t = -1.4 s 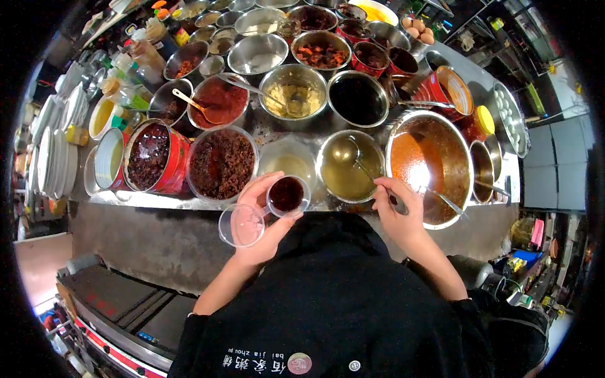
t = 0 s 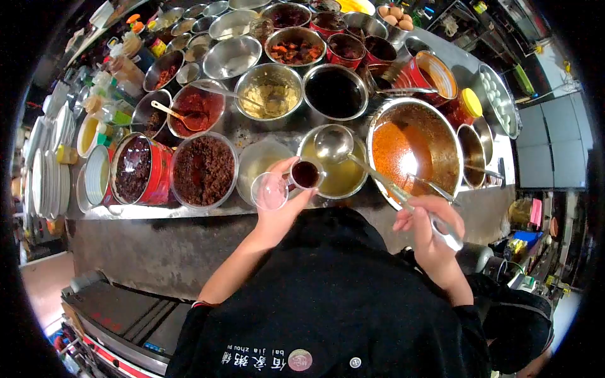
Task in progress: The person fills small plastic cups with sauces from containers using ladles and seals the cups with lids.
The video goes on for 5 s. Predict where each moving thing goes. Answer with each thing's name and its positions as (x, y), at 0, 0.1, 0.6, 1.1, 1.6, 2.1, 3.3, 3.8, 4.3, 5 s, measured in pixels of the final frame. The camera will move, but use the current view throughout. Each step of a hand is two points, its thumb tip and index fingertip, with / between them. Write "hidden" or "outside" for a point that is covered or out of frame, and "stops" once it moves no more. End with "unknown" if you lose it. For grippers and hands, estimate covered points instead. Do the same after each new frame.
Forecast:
small clear plastic sauce cup with hinged lid: (303, 175) (305, 173) (303, 161) (305, 159) (306, 157) (304, 142) (312, 153) (323, 143) (331, 148) (329, 150)
long-handled steel ladle: (376, 177) (372, 184) (369, 163) (373, 114) (372, 101) (373, 140) (399, 72) (405, 72) (425, 78) (425, 140)
left hand: (315, 193)/(296, 159) (316, 190)/(294, 156) (314, 178)/(293, 145) unknown
right hand: (415, 209)/(409, 203) (407, 221)/(403, 215) (419, 205)/(413, 197) (387, 127)/(384, 122) (386, 113)/(382, 108) (411, 172)/(406, 164) (405, 53)/(407, 68) (412, 53)/(413, 68) (433, 72)/(433, 79) (476, 143)/(462, 150)

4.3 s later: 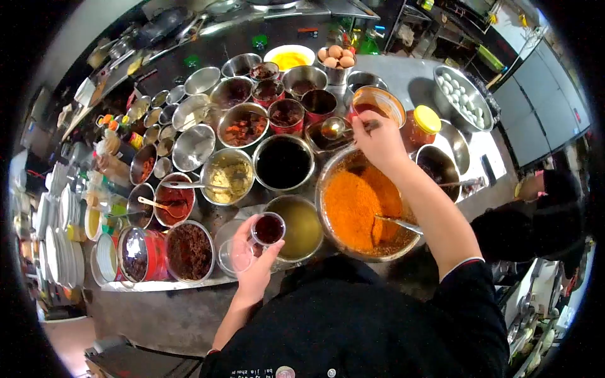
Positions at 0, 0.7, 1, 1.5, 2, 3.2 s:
small clear plastic sauce cup with hinged lid: (268, 229) (271, 227) (270, 229) (268, 229) (244, 249) (413, 264)
long-handled steel ladle: (351, 128) (328, 212) (307, 244) (311, 232) (309, 254) (370, 261)
left hand: (280, 243)/(254, 216) (283, 243)/(259, 215) (282, 245)/(256, 218) (280, 245)/(255, 217) (258, 264)/(232, 236) (413, 278)/(406, 247)
right hand: (353, 121)/(358, 126) (373, 205)/(366, 212) (345, 279)/(340, 278) (351, 273)/(352, 260) (314, 268)/(318, 260) (425, 265)/(426, 249)

